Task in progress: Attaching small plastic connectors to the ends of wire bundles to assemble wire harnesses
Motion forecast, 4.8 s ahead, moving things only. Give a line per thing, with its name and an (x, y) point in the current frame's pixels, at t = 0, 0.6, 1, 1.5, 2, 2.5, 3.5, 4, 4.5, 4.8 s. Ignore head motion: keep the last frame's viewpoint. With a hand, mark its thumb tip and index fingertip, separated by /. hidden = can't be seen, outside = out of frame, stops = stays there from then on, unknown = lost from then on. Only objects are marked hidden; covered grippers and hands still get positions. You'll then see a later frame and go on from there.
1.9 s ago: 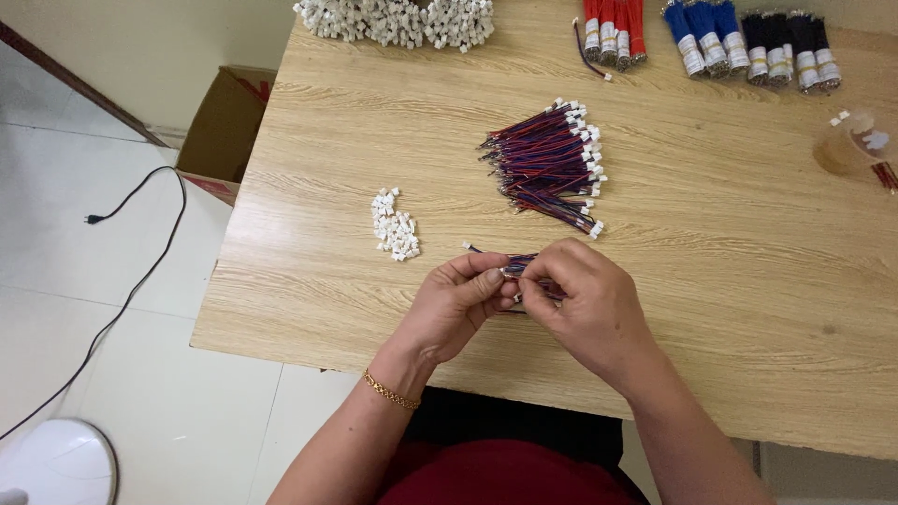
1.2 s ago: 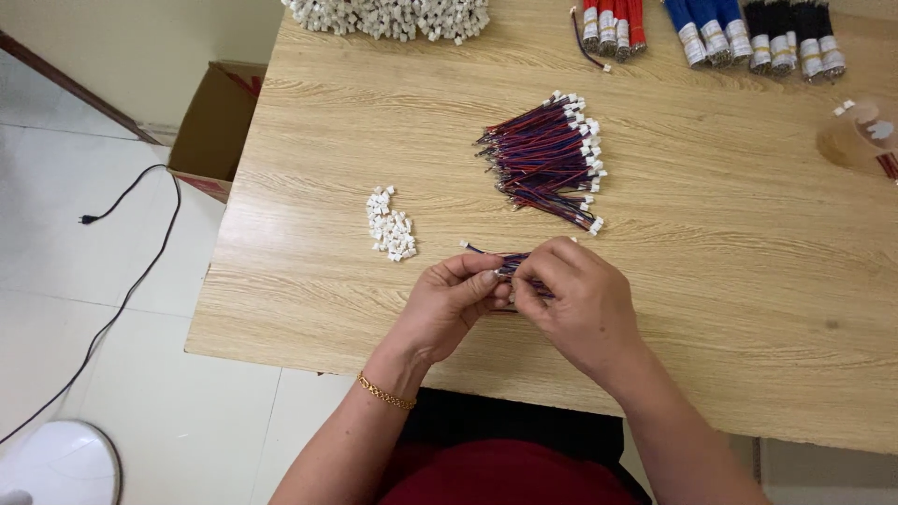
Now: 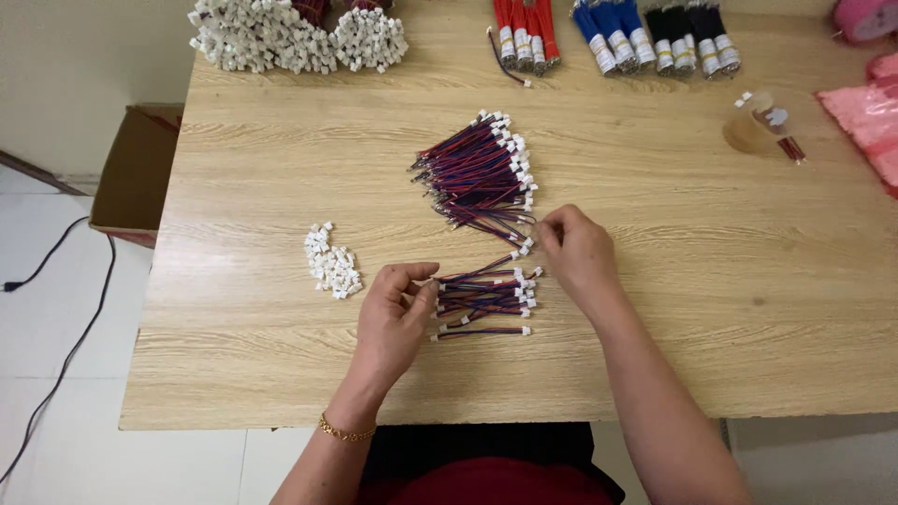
red, blue and black wire bundle with white plug: (498, 217) (497, 273) (482, 295) (476, 292) (497, 275) (503, 281) (488, 284) (482, 284) (476, 293) (459, 300)
left hand: (432, 287)/(435, 269) (522, 287)/(503, 231) (502, 301)/(505, 288) (494, 298)/(496, 290) (448, 291)/(457, 290) (455, 294)/(463, 294) (458, 288)/(461, 281) (451, 283)/(456, 283) (443, 291)/(444, 287) (432, 303)/(433, 295)
right hand: (541, 230)/(545, 228) (532, 266)/(534, 245) (519, 301)/(518, 267) (512, 297)/(507, 269) (551, 268)/(556, 242) (553, 265)/(554, 238) (488, 294)/(486, 289) (476, 288)/(475, 290) (466, 294)/(460, 287) (454, 305)/(455, 303)

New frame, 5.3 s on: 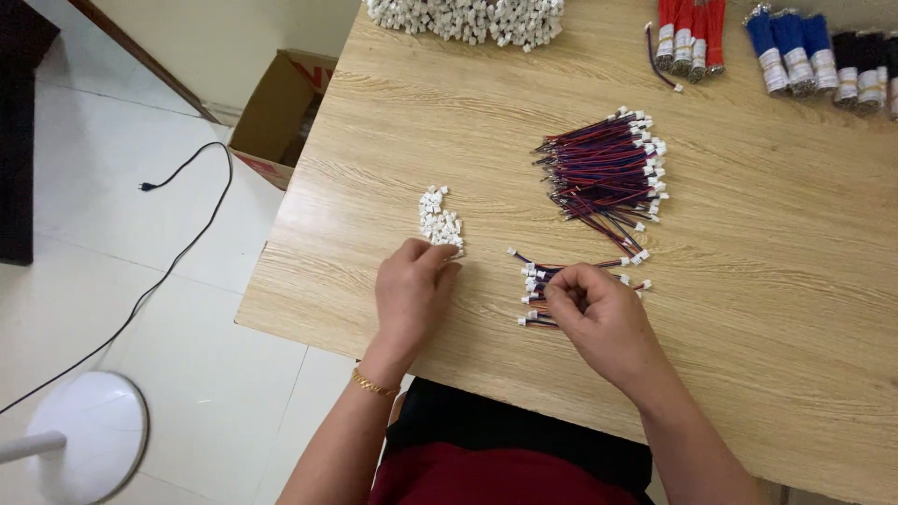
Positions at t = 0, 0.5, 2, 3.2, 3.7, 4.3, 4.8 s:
red, blue and black wire bundle with white plug: (575, 293) (583, 298) (592, 292) (598, 295) (592, 295) (586, 296) (586, 299)
small white plastic connector: hidden (468, 253) (544, 273) (548, 274) (535, 270) (530, 274) (542, 287)
left hand: (454, 263)/(454, 252) (463, 257)/(470, 247) (536, 272)/(541, 265) (543, 273)/(547, 272) (526, 267)/(535, 261) (526, 278)/(532, 265) (535, 287)/(545, 277)
right hand: (547, 293)/(548, 293) (560, 297)/(559, 297) (573, 295)/(570, 296) (579, 288)/(583, 290) (571, 293)/(573, 298) (564, 298)/(565, 300) (564, 301)/(568, 303)

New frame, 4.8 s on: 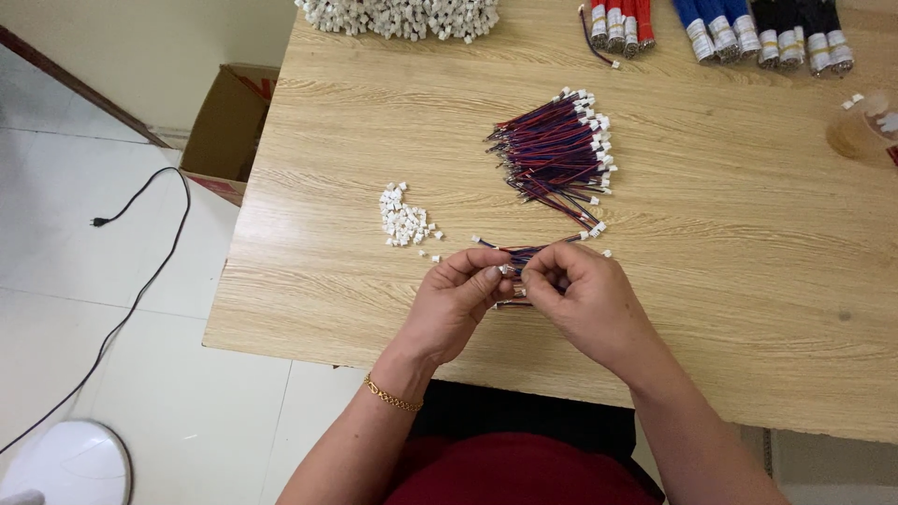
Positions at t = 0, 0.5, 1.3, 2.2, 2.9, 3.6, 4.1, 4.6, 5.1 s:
red, blue and black wire bundle with white plug: hidden hidden hidden (567, 210) (566, 206) (575, 195) (550, 250) (561, 245) (542, 250)
small white plastic connector: (505, 269) (510, 271) (510, 263) (516, 266) (497, 253) hidden hidden hidden hidden
left hand: (499, 270)/(507, 259) (503, 269)/(510, 257) (507, 263)/(515, 253) (513, 266)/(520, 254) (488, 264)/(494, 245) (515, 252)/(505, 210) (558, 253)/(571, 248) (528, 251)/(533, 250) (522, 255)/(526, 256)
right hand: (526, 279)/(530, 280) (524, 278)/(531, 281) (525, 284)/(523, 275) (532, 269)/(538, 273) (599, 244)/(607, 230) (614, 221)/(623, 215) (577, 256)/(581, 256) (610, 241)/(614, 227) (545, 248)/(545, 242)

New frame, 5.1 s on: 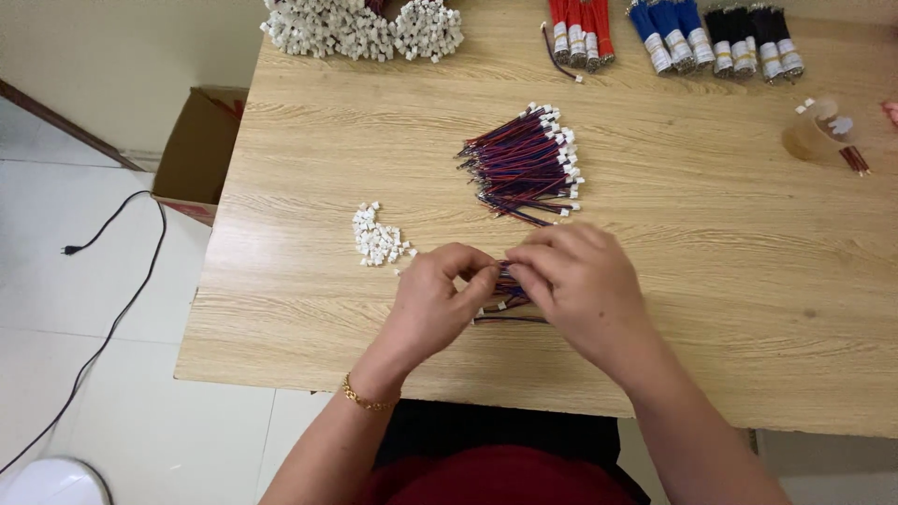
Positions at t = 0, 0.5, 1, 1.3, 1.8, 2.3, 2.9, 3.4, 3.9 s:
red, blue and black wire bundle with white plug: (511, 265) (528, 271) (527, 276) (527, 278) (508, 292) (531, 275) (530, 282) (526, 287) (521, 288)
small white plastic connector: hidden hidden hidden hidden hidden hidden (469, 261) (480, 270) (484, 276)
left hand: (492, 271)/(497, 271) (482, 270)/(486, 263) (489, 274)/(493, 272) (489, 273)/(491, 274) (478, 289)/(479, 286) (413, 251)/(412, 250) (460, 251)/(473, 250) (470, 259)/(482, 259) (471, 266)/(484, 264)
right hand: (514, 264)/(513, 258) (516, 279)/(514, 278) (510, 285)/(510, 288) (511, 285)/(510, 285) (498, 295)/(492, 292) (508, 279)/(506, 280) (509, 287)/(514, 287) (505, 292)/(507, 294) (500, 289)/(503, 288)

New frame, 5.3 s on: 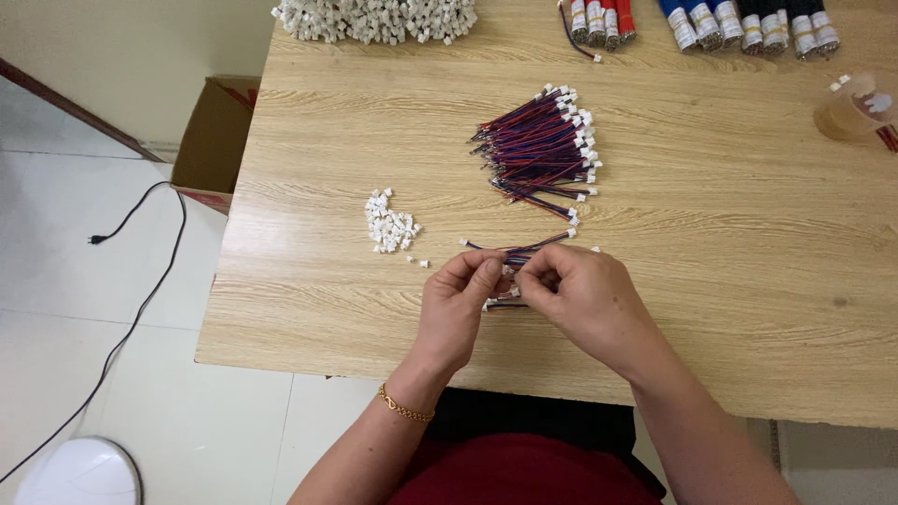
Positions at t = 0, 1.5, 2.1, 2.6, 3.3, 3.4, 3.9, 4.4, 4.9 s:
red, blue and black wire bundle with white plug: (540, 278) (540, 275) (536, 276) (536, 276) (528, 273) (519, 269) (534, 260) hidden hidden
small white plastic connector: (507, 269) (511, 269) (501, 258) (504, 261) (497, 258) (496, 258) (492, 256) hidden hidden
left hand: (495, 260)/(503, 254) (502, 269)/(510, 266) (492, 250)/(500, 248) (494, 252)/(501, 251) (496, 263)/(502, 260) (496, 256)/(502, 254) (485, 262)/(489, 252) (545, 302)/(541, 253) (535, 254)/(529, 214)
right hand: (521, 280)/(527, 281) (523, 276)/(520, 274) (516, 280)/(516, 280) (520, 270)/(525, 277) (513, 277)/(515, 277) (519, 266)/(521, 262) (566, 223)/(580, 220) (562, 222)/(574, 212) (590, 215)/(609, 181)

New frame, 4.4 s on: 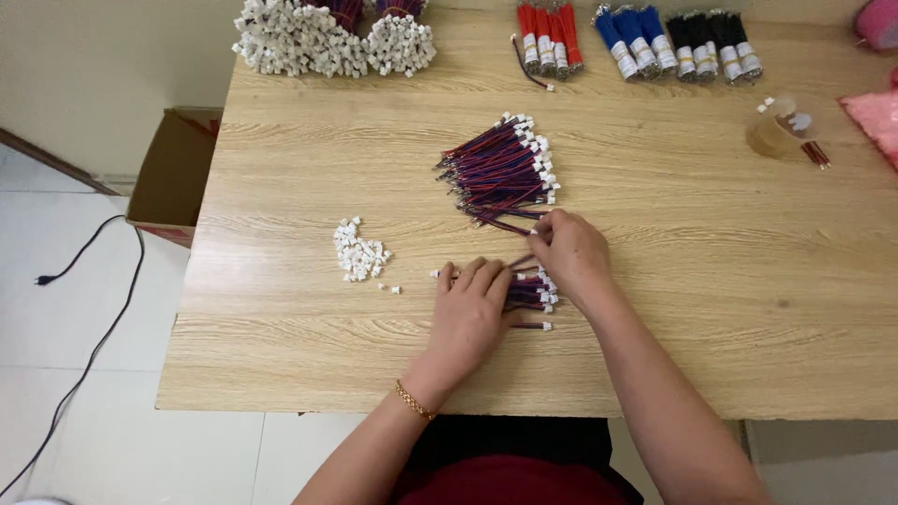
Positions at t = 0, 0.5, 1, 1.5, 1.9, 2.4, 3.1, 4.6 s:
red, blue and black wire bundle with white plug: (508, 213) (525, 216) (516, 271) (521, 262) (496, 284) (518, 277) (521, 277) (500, 296)
left hand: (518, 318)/(511, 271) (504, 273)/(496, 235) (520, 273)/(528, 266) (463, 270)/(471, 273) (488, 287)/(487, 290) (484, 281)/(487, 274) (485, 275)/(487, 275) (440, 283)/(442, 275)
right hand: (529, 239)/(540, 229) (554, 232)/(570, 200) (530, 274)/(525, 246) (549, 266)/(552, 232) (498, 285)/(500, 284) (510, 283)/(510, 282) (509, 280)/(505, 281) (490, 302)/(488, 305)

